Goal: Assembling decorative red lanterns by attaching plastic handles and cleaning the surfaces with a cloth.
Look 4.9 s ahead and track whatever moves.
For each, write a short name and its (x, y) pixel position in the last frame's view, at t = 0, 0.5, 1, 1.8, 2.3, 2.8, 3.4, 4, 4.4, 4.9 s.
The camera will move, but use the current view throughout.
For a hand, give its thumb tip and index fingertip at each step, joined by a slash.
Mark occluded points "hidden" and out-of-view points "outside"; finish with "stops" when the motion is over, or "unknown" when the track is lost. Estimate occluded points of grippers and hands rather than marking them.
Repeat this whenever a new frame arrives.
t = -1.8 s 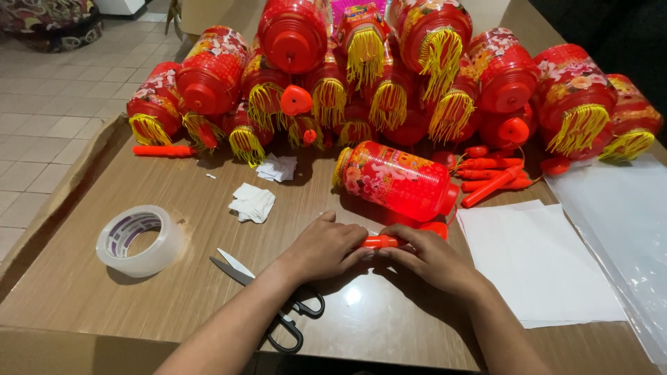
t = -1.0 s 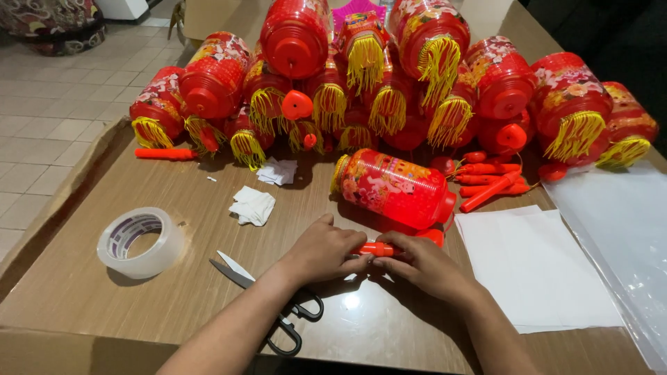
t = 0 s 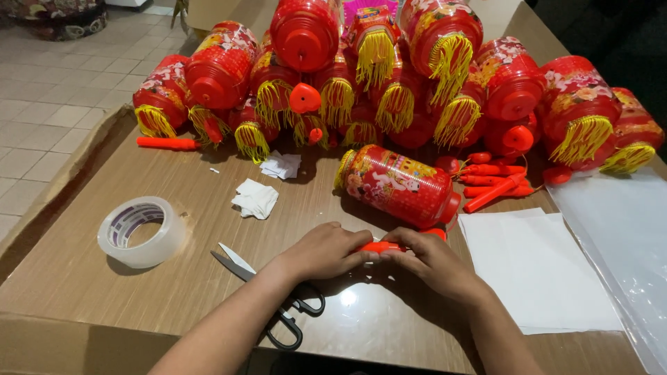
red plastic handle tube: (363, 248) (364, 239) (369, 246) (367, 239) (369, 236) (360, 241) (362, 237) (356, 219) (355, 214) (353, 211)
small red handle cap: (394, 248) (398, 238) (402, 247) (402, 241) (403, 237) (399, 240) (399, 238) (396, 249) (399, 262) (399, 262)
blue and white battery: hidden hidden hidden hidden hidden hidden hidden (377, 217) (383, 233) (390, 221)
left hand: (375, 254)/(372, 245) (379, 249)/(369, 241) (383, 251)/(377, 244) (380, 249)/(374, 232) (376, 246)/(372, 231) (384, 248)/(376, 240) (382, 248)/(375, 233) (373, 230)/(374, 215) (366, 229)/(370, 216) (356, 216)/(359, 204)
right hand: (384, 257)/(377, 243) (384, 253)/(383, 226) (386, 258)/(386, 241) (390, 251)/(388, 235) (392, 249)/(388, 224) (391, 255)/(391, 238) (392, 249)/(389, 231) (392, 261)/(386, 241) (385, 255)/(385, 221) (399, 230)/(396, 215)

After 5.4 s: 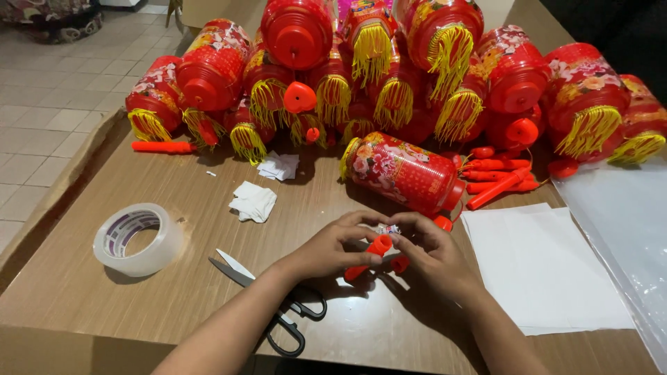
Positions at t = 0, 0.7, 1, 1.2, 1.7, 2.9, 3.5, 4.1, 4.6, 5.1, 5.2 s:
red plastic handle tube: (369, 257) (381, 246) (391, 236) (389, 238) (389, 240) (399, 218) (400, 222) (416, 200) (414, 201) stops
blue and white battery: (388, 229) (370, 203) (329, 174) (309, 168) (313, 180) hidden (315, 189) stops
blue and white battery: hidden hidden hidden hidden hidden hidden hidden (343, 186) (299, 186) stops
left hand: (381, 261)/(387, 241) (370, 231)/(382, 214) (327, 187)/(329, 167) (309, 178)/(309, 156) (323, 186)/(312, 175) (342, 199)/(343, 190) (365, 226)/(377, 234) (336, 202)/(335, 186) (305, 188)/(301, 179) (305, 193)/(302, 181) (305, 196)/(302, 181)
right hand: (392, 237)/(387, 218) (376, 263)/(368, 256) (385, 257)/(378, 237) (385, 260)/(377, 239) (387, 261)/(378, 243) (402, 233)/(405, 210) (416, 227)/(407, 212) (422, 217)/(427, 194) (414, 216)/(425, 195) stops

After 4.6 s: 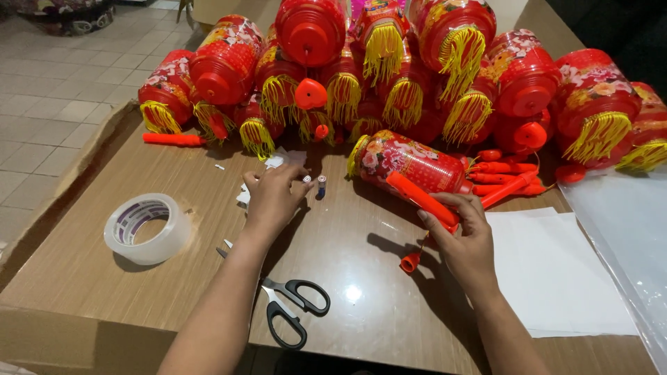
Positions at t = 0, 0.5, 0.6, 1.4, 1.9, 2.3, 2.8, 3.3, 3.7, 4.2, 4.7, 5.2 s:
red plastic handle tube: (421, 199) (419, 199) (418, 199) (354, 202) (363, 215) (365, 229) (368, 236) stops
small red handle cap: (410, 262) (410, 262) (410, 262) (410, 262) (406, 254) (405, 236) stops
left hand: (312, 183)/(308, 175) (312, 189)/(309, 177) (312, 191)/(309, 177) (357, 205)/(361, 189) (374, 222)/(377, 204) (369, 242)/(374, 222) (372, 248)/(377, 229) (373, 250)/(380, 232) (376, 248)/(377, 229) (372, 252)/(378, 226) (373, 252)/(380, 226) (369, 247)/(378, 229)
right hand: (420, 214)/(432, 194) (418, 214)/(427, 195) (422, 213)/(428, 194) (408, 242)/(399, 206) (406, 269)/(398, 249) (402, 247)/(398, 225) (397, 251)/(393, 230) (396, 252)/(392, 231) (397, 245)/(391, 230) stops

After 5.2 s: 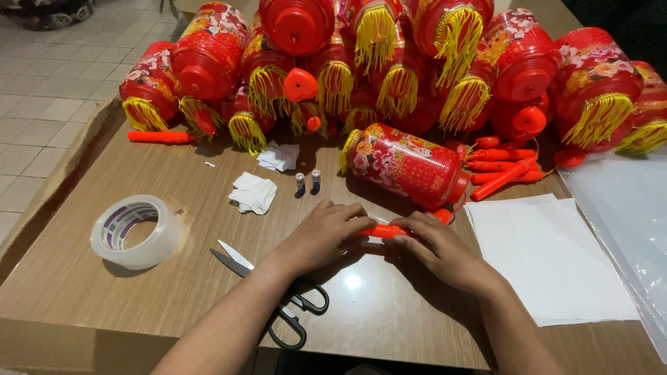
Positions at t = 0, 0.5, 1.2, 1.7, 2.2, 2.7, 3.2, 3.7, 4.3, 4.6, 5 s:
red plastic handle tube: (368, 230) (371, 227) (370, 219) (366, 219) (365, 219) (366, 220) (372, 219) (371, 210) (356, 252) stops
small red handle cap: (400, 232) (400, 232) (401, 226) (401, 225) (402, 223) (402, 226) (405, 232) (407, 229) (396, 252) stops
crumpled white cloth: (252, 194) (252, 194) (252, 194) (252, 194) (252, 194) (252, 194) (252, 194) (252, 194) (252, 194) (259, 191) (254, 172)
black-handled scissors: (266, 285) (266, 285) (266, 285) (266, 285) (266, 285) (266, 285) (266, 285) (264, 283) (228, 242) stops
left hand: (366, 244)/(375, 225) (364, 239)/(368, 225) (364, 233)/(366, 212) (363, 229)/(363, 201) (364, 229)/(362, 203) (359, 229)/(356, 219) (357, 225)/(364, 213) (339, 340)/(330, 279) (277, 267)/(273, 233) (271, 208)/(259, 188) (261, 193)/(256, 186)
right hand: (396, 238)/(388, 226) (395, 239)/(387, 227) (400, 235)/(390, 217) (399, 234)/(391, 216) (403, 231)/(392, 212) (402, 232)/(390, 216) (403, 234)/(392, 222) (403, 231)/(397, 222) (389, 258)/(385, 240) (389, 267)/(385, 249) (388, 266)/(388, 247)

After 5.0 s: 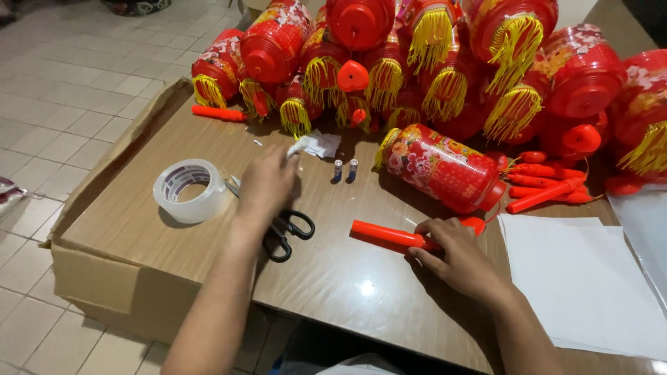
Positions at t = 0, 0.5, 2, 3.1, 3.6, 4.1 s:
red plastic handle tube: (387, 234) (397, 205) (445, 171) (438, 175) (421, 195) (438, 226)
small red handle cap: (425, 243) (441, 225) (484, 197) (476, 200) (457, 215) (448, 228)
crumpled white cloth: (299, 148) (429, 215) (384, 201) (393, 242) (400, 208) (428, 220)
left hand: (302, 168)/(299, 162) (423, 227)/(425, 211) (379, 175)/(387, 183) (392, 242)/(394, 234) (397, 215)/(406, 203) (417, 219)/(429, 211)
right hand: (412, 254)/(414, 237) (422, 233)/(422, 214) (467, 199)/(474, 185) (462, 199)/(470, 188) (442, 218)/(452, 203) (432, 236)/(437, 216)

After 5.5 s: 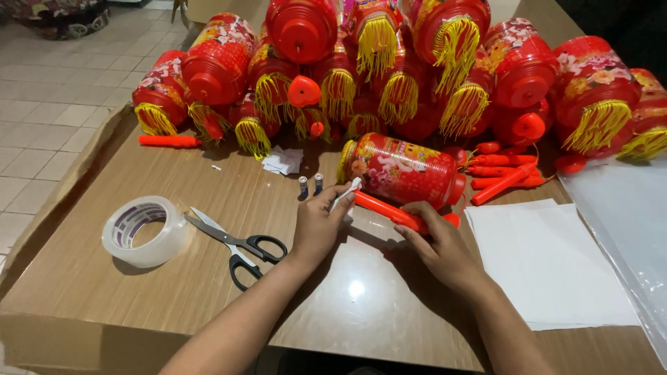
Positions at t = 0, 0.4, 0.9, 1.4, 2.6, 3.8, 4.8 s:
red plastic handle tube: (381, 207) (367, 203) (419, 183) (443, 180) (445, 186) (455, 198) (467, 197)
crumpled white cloth: (347, 195) (402, 216) (421, 232) (412, 224) (398, 228) (385, 212) (395, 230)
left hand: (354, 197)/(355, 190) (390, 224)/(402, 212) (416, 241)/(425, 234) (413, 236)/(415, 223) (411, 233)/(409, 225) (398, 210)/(397, 225) (401, 238)/(401, 230)
right hand: (400, 228)/(400, 211) (409, 217)/(390, 225) (426, 209)/(414, 206) (430, 203)/(424, 189) (423, 210)/(412, 198) (427, 217)/(414, 207) (430, 216)/(422, 219)

